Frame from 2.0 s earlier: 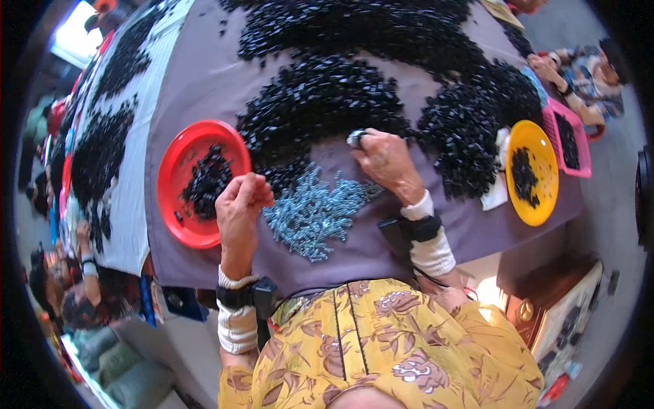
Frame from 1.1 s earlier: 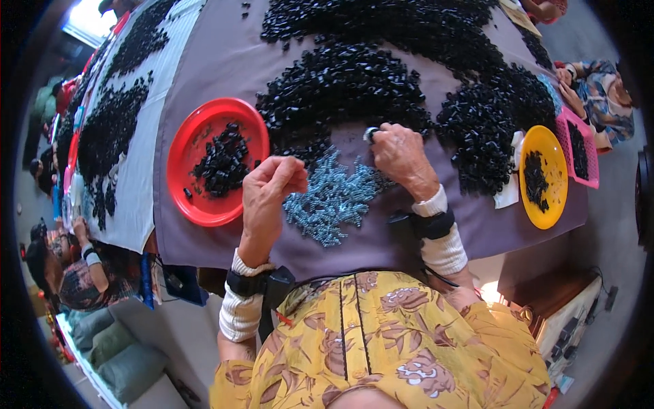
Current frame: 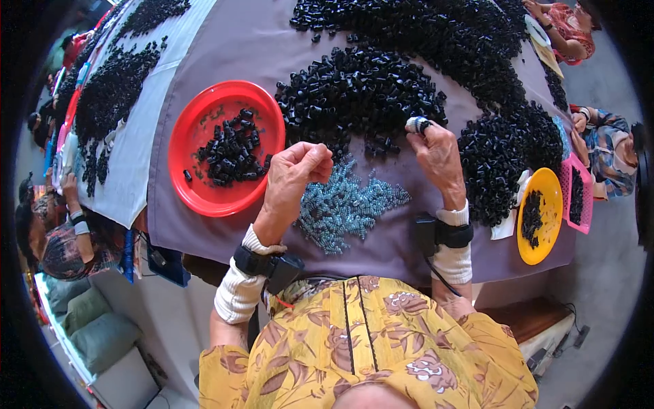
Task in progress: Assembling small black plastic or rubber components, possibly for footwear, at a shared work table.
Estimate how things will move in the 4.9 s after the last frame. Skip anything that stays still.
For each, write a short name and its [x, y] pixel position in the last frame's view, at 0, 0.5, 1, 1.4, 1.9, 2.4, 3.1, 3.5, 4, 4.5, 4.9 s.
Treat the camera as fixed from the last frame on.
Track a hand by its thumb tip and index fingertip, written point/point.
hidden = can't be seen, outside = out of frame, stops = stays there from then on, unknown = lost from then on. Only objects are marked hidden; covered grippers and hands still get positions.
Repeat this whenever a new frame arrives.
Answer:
small black plastic cap: hidden hidden hidden hidden hidden hidden hidden hidden [358, 153] [320, 149] [331, 152]
left hand: [320, 146]/[327, 155] [288, 77]/[303, 87] [289, 107]/[300, 115] [302, 137]/[312, 143] [308, 142]/[316, 149] [304, 143]/[313, 151] [285, 138]/[295, 141] [289, 136]/[298, 136] [346, 150]/[350, 146] [308, 141]/[317, 140] [319, 148]/[331, 143]
right hand: [410, 133]/[413, 134] [395, 150]/[402, 147] [378, 161]/[390, 157] [423, 146]/[437, 143] [428, 160]/[442, 148] [432, 143]/[444, 131] [412, 153]/[419, 147] [370, 160]/[376, 160] [364, 159]/[370, 150] [371, 155]/[383, 157] [377, 166]/[383, 168]

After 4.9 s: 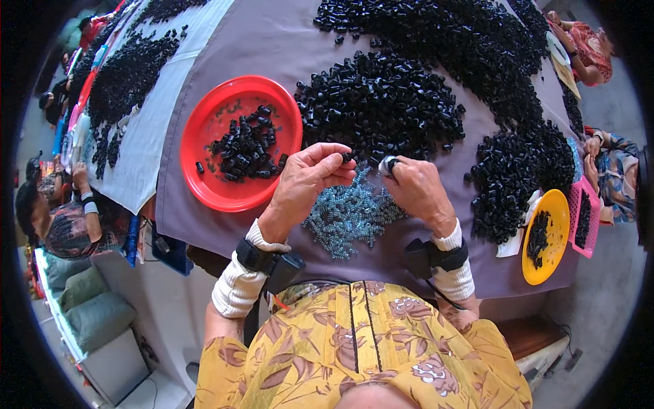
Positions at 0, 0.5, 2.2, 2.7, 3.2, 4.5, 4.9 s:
small black plastic cap: [346, 157] [357, 163] [350, 156] [354, 157] [342, 148] [345, 150] [343, 138]
left hand: [335, 152]/[347, 149] [348, 161]/[356, 157] [346, 160]/[352, 148] [350, 163]/[356, 151] [341, 153]/[345, 141] [342, 153]/[349, 143] [342, 142]/[346, 132]
right hand: [391, 175]/[396, 177] [373, 164]/[383, 167] [357, 150]/[374, 155] [358, 148]/[379, 159] [367, 143]/[384, 151] [365, 149]/[364, 144] [360, 144]/[362, 135]

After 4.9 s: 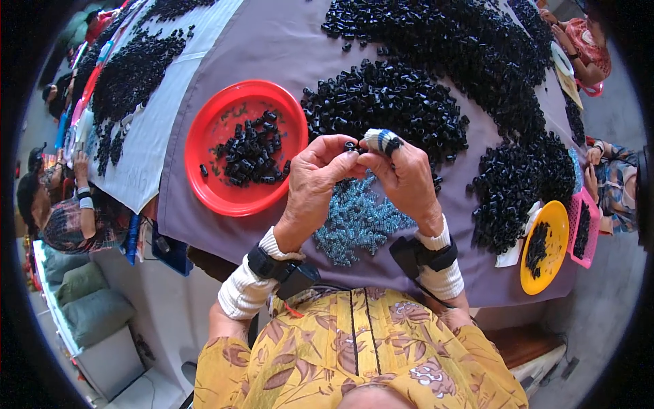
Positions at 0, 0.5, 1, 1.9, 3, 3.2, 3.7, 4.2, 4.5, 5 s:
small black plastic cap: [349, 147] [356, 149] [357, 153] [360, 160] [363, 156] [360, 145] hidden hidden hidden hidden
small black plastic cap: hidden hidden hidden hidden hidden hidden hidden hidden [348, 148] [361, 156]
left hand: [349, 152]/[353, 142] [356, 156]/[359, 141] [356, 159]/[360, 143] [358, 167]/[363, 151] [355, 160]/[364, 154] [351, 159]/[362, 157] [317, 146]/[326, 143] [321, 153]/[327, 149] [337, 154]/[344, 143] [356, 158]/[362, 155]
right hand: [367, 155]/[368, 145] [372, 155]/[380, 142] [370, 160]/[374, 147] [376, 169]/[379, 165] [358, 169]/[376, 160] [363, 164]/[378, 161] [377, 159]/[390, 158] [354, 150]/[364, 149] [354, 157]/[357, 156] [356, 180]/[373, 157]

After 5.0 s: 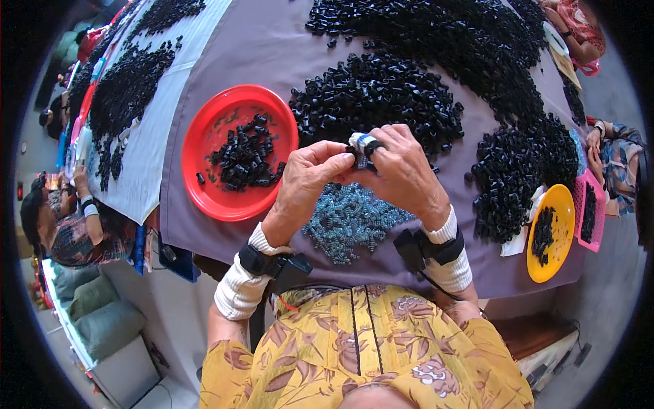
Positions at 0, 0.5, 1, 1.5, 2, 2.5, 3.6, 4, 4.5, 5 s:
small black plastic cap: [352, 152] [360, 161] [366, 164] hidden hidden hidden hidden hidden hidden hidden
small black plastic cap: hidden hidden hidden hidden hidden [347, 161] [315, 153] [304, 160] [321, 161] [339, 158]
left hand: [346, 154]/[352, 151] [352, 161]/[360, 163] [347, 157]/[358, 167] [311, 145]/[325, 147] [292, 149]/[301, 151] [336, 159]/[343, 155] [305, 155]/[314, 145] [295, 162]/[304, 154] [313, 163]/[321, 154] [333, 162]/[339, 152]
right hand: [349, 177]/[364, 152] [352, 176]/[370, 159] [355, 175]/[373, 164] [369, 158]/[384, 135] [381, 166]/[386, 169] [391, 161]/[406, 150] [434, 172]/[441, 166] [370, 156]/[379, 159] [375, 158]/[380, 159] [370, 161]/[383, 162]

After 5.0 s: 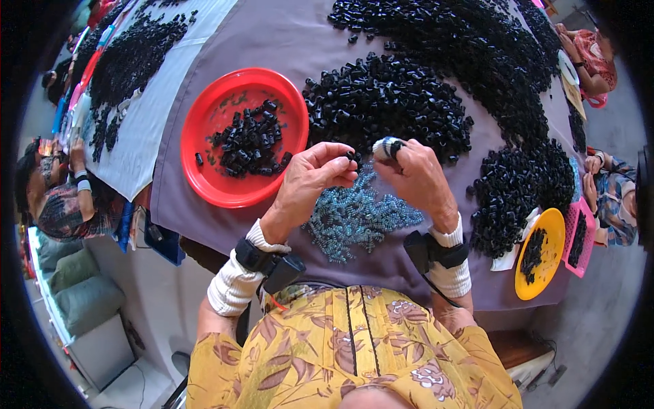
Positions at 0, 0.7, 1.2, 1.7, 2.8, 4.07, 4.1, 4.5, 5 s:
small black plastic cap: [349, 156] [361, 152] [363, 157] [350, 152] [359, 154] [339, 149] [339, 150] [349, 153] [358, 150]
left hand: [343, 159]/[350, 150] [359, 157]/[362, 146] [360, 164]/[364, 151] [347, 157]/[352, 145] [357, 158]/[365, 151] [334, 154]/[340, 145] [335, 154]/[342, 146] [348, 156]/[352, 150] [358, 156]/[362, 146]
right hand: [380, 164]/[393, 166] [380, 162]/[384, 152] [375, 160]/[379, 159] [378, 154]/[389, 148] [375, 165]/[377, 157] [383, 170]/[387, 172] [382, 170]/[386, 172] [382, 165]/[387, 168] [382, 167]/[379, 155]

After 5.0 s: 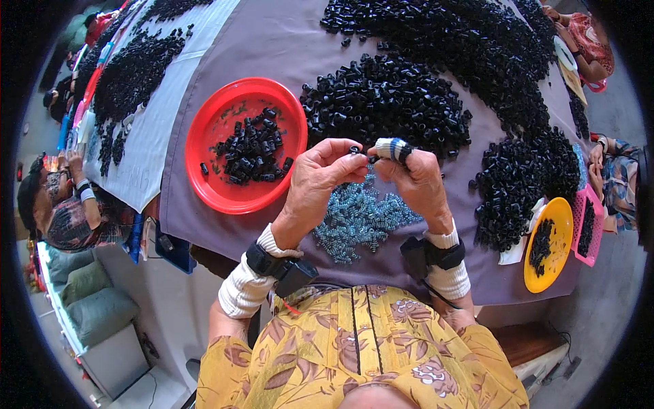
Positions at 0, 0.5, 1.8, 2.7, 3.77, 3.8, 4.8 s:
right hand: [378, 166]/[374, 154] [373, 165]/[376, 155] [376, 161]/[382, 152] [377, 170]/[380, 167] [380, 169]/[378, 166] [380, 169]/[378, 166] [358, 168]/[375, 157]

